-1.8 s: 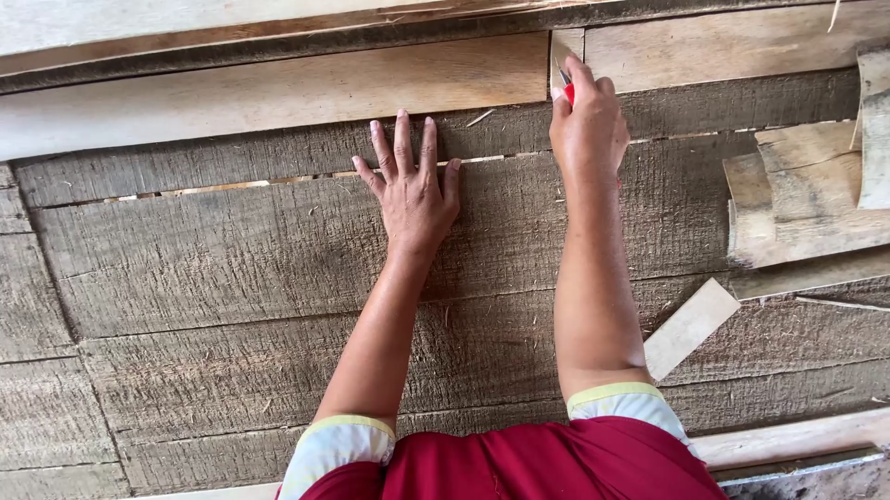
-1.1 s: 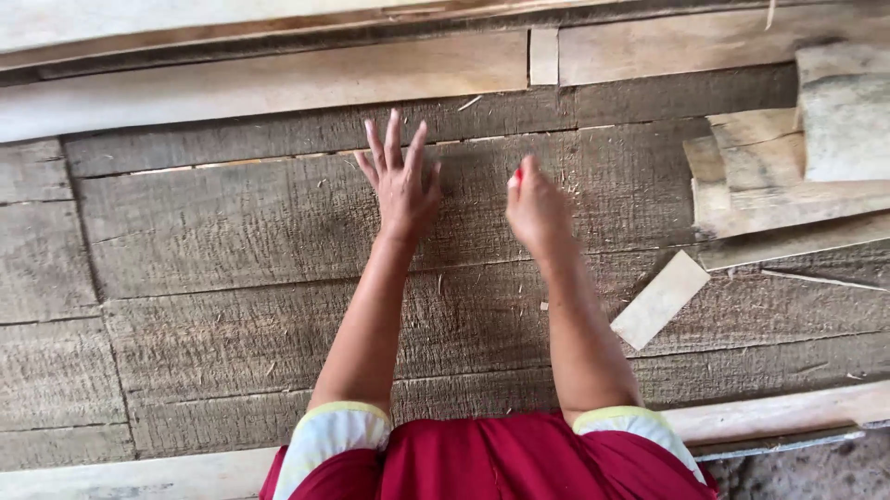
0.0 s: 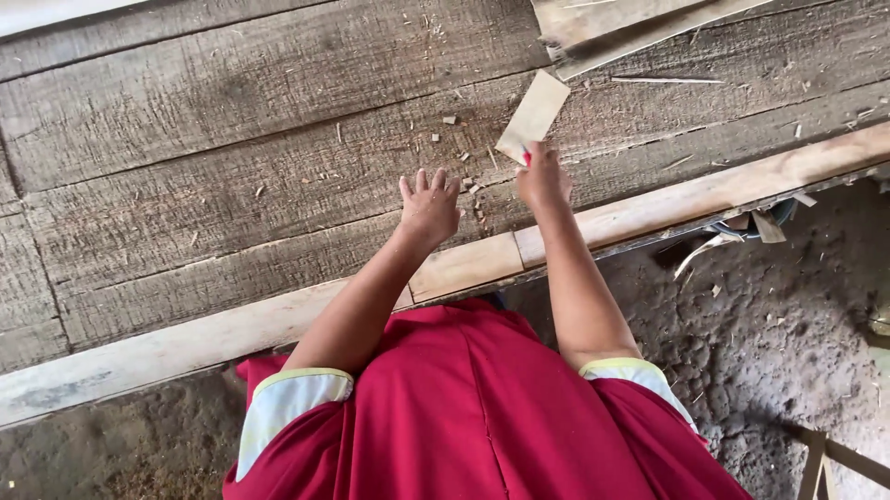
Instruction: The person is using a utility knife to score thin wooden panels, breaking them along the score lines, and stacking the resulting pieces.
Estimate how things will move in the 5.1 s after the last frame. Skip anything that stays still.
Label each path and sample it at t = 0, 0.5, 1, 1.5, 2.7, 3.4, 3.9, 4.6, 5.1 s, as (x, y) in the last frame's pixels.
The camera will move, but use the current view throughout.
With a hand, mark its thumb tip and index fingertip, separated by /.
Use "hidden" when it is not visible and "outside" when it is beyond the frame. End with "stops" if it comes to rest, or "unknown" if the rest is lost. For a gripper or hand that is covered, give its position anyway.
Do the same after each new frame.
red utility knife: (527, 157) (517, 156) (544, 116) (598, 116) (486, 146) (506, 135) (507, 133) (453, 151) (394, 162)
small rectangular wood piece: (533, 117) (533, 117) (533, 117) (533, 117) (533, 117) (533, 117) (460, 134) (346, 151) (309, 157)
long pale speckled veneer sheet: outside outside outside outside (327, 90) (316, 136) (318, 129) (305, 154) (313, 167)
left hand: (454, 212)/(454, 181) (454, 197)/(450, 169) (476, 135)/(479, 100) (468, 96)/(438, 66) (295, 136)/(307, 129) (261, 181)/(275, 182) (331, 157)/(337, 166) (313, 188)/(317, 186) (351, 195)/(337, 169)
right hand: (524, 171)/(528, 151) (520, 166)/(514, 163) (533, 84)/(541, 78) (620, 71)/(616, 85) (475, 105)/(485, 128) (489, 149)/(512, 130) (495, 166)/(516, 132) (446, 166)/(452, 168) (384, 176)/(386, 158)

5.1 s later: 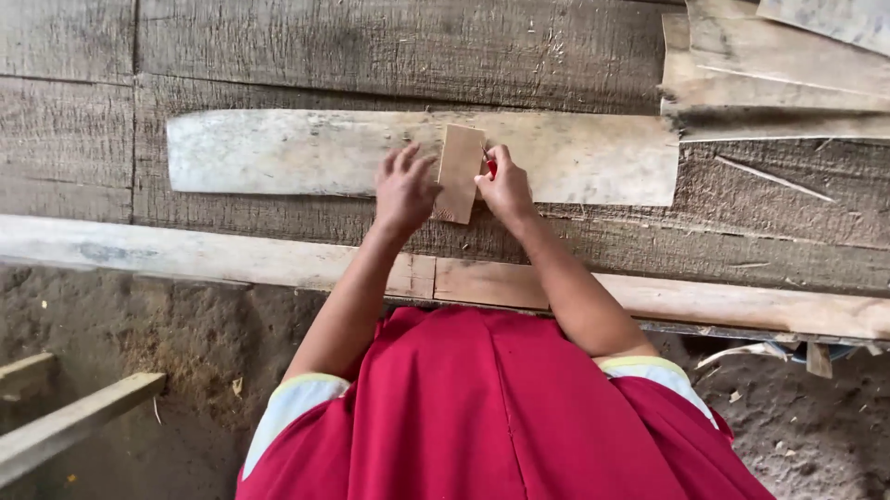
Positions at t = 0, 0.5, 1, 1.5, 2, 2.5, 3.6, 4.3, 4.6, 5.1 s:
red utility knife: (492, 167) (481, 205) (528, 188) (523, 188) (520, 186) (516, 187) (514, 196) (519, 202) (548, 212) (532, 191)
small rectangular wood piece: (458, 174) (468, 187) (505, 178) (508, 175) (511, 174) (512, 178) (516, 181) (517, 185) (514, 189) (509, 187)
long pale speckled veneer sheet: (421, 156) (414, 177) stops
left hand: (440, 187)/(436, 158) (458, 197)/(460, 152) (489, 198)/(498, 153) (489, 196)/(498, 152) (488, 195)/(497, 150) (482, 202)/(499, 149) (478, 208)/(494, 145) (477, 215)/(497, 140) (481, 217)/(496, 142) (486, 220)/(499, 157)
right hand: (478, 178)/(485, 160) (464, 215)/(475, 202) (507, 189)/(513, 179) (504, 193)/(510, 178) (511, 191)/(511, 178) (513, 195)/(516, 172) (502, 206)/(515, 190) (506, 213)/(514, 194) (535, 202)/(545, 182) (531, 159)/(534, 162)

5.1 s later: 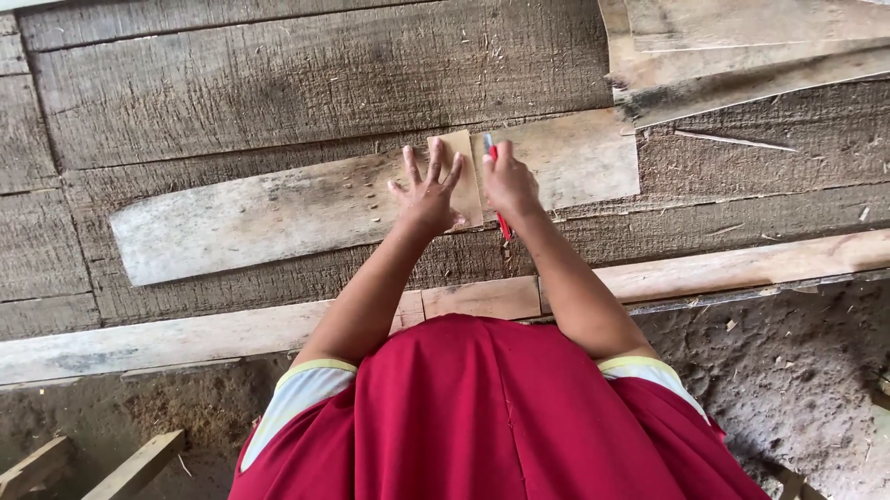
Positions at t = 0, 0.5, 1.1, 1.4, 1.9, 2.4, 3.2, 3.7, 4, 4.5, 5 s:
red utility knife: (496, 183) (480, 172) (487, 214) (491, 251) (501, 252) (480, 179) (485, 210) (491, 244) (489, 248) (488, 245) (476, 199)
left hand: (459, 221)/(458, 157) (460, 223)/(460, 160) (456, 219)/(459, 157) (454, 211)/(457, 146) (458, 221)/(457, 156) (464, 228)/(458, 160) (459, 220)/(461, 158) (455, 215)/(460, 147) (466, 212)/(459, 146) (462, 215)/(456, 145) (440, 198)/(432, 143)
right hand: (489, 153)/(492, 155) (467, 160)/(479, 154) (477, 194)/(482, 188) (484, 228)/(489, 214) (492, 228)/(496, 220) (468, 162)/(477, 152) (475, 189)/(480, 183) (485, 218)/(491, 209) (484, 242)/(491, 233) (483, 246)/(489, 238) (452, 215)/(482, 191)

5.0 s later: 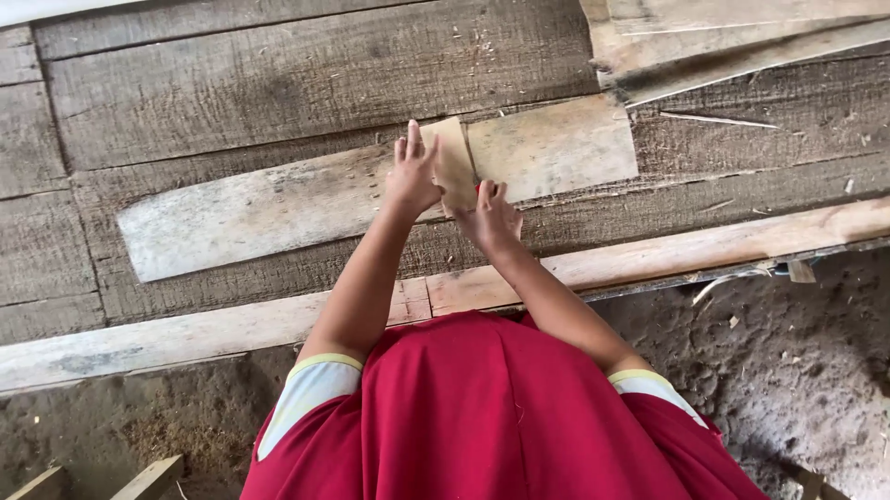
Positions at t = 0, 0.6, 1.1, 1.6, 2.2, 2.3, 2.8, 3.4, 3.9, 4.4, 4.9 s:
red utility knife: (478, 192) (510, 209) (542, 198) (495, 217) (439, 211) (439, 206) (444, 206) (451, 209) (453, 212) (471, 210) (482, 209)
small rectangular wood piece: (449, 165) (477, 167) (533, 137) (463, 173) (396, 179) (397, 175) (405, 172) (411, 172) (412, 175) (428, 171) (440, 165)
long pale speckled veneer sheet: (377, 189) (311, 211) (318, 210) (401, 165) (395, 174) (406, 167) (428, 161) stops
left hand: (442, 191)/(434, 136) (406, 180)/(394, 144) (407, 151)/(404, 126) (404, 162)/(415, 112) (369, 183)/(361, 148) (380, 180)/(378, 149) (399, 183)/(400, 150) (419, 188)/(411, 148) (422, 198)/(410, 152) (443, 194)/(428, 147) (459, 190)/(446, 142)
right hand: (455, 207)/(485, 183) (493, 199)/(510, 186) (522, 182)/(536, 177) (477, 211)/(487, 203) (417, 209)/(426, 198) (418, 201)/(427, 193) (424, 201)/(435, 193) (432, 200)/(442, 192) (433, 205)/(441, 196) (449, 205)/(458, 199) (463, 199)/(473, 195)

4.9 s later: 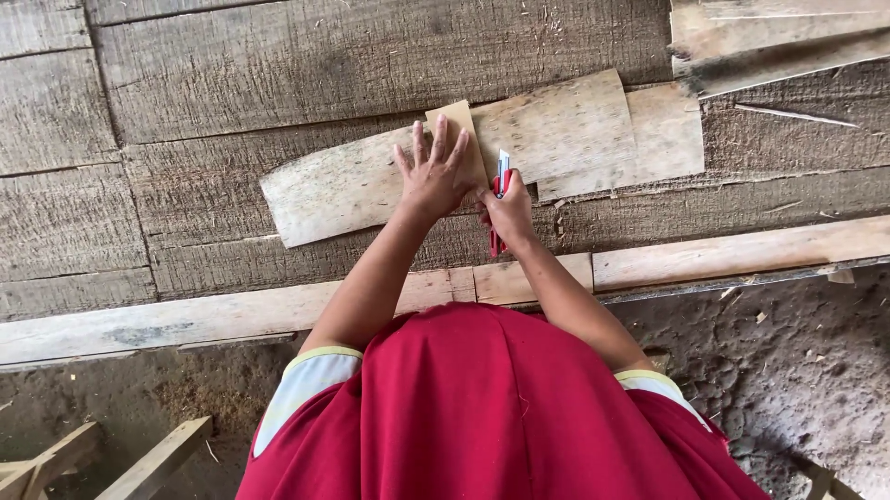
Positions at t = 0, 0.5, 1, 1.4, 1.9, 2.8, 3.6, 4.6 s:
red utility knife: (499, 200) (494, 201) (490, 198) (489, 194) (481, 188) (458, 189) (470, 187) (471, 164)
small rectangular wood piece: (458, 154) (453, 157) (450, 158) (448, 160) (445, 162) (427, 166) stops
left hand: (476, 180)/(465, 131) (470, 186)/(459, 135) (469, 188)/(460, 138) (467, 188)/(457, 137) (465, 195)/(457, 141) (443, 202)/(433, 145) stops
right hand: (480, 189)/(491, 185) (471, 193)/(482, 186) (466, 195)/(476, 176) (469, 194)/(476, 170) (471, 194)/(476, 161) (452, 196)/(454, 166) (465, 199)/(464, 173) (470, 185)/(473, 161)

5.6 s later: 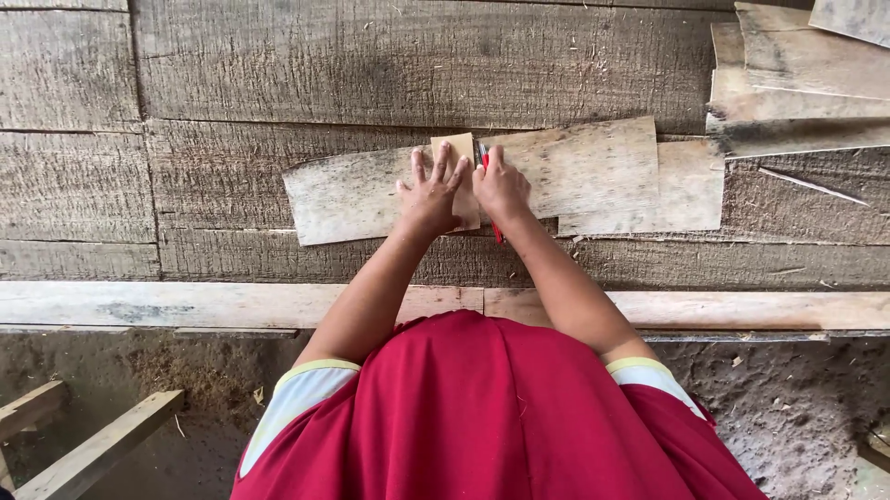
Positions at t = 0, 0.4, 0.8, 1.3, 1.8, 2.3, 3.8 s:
red utility knife: (489, 187) (484, 185) (481, 204) (489, 250) (490, 260) (499, 222) (497, 274)
right hand: (483, 165)/(489, 157) (465, 160)/(483, 153) (463, 165)/(474, 168) (484, 229)/(489, 213) (480, 250)/(488, 239) (494, 194)/(502, 186) (493, 255)/(496, 237)

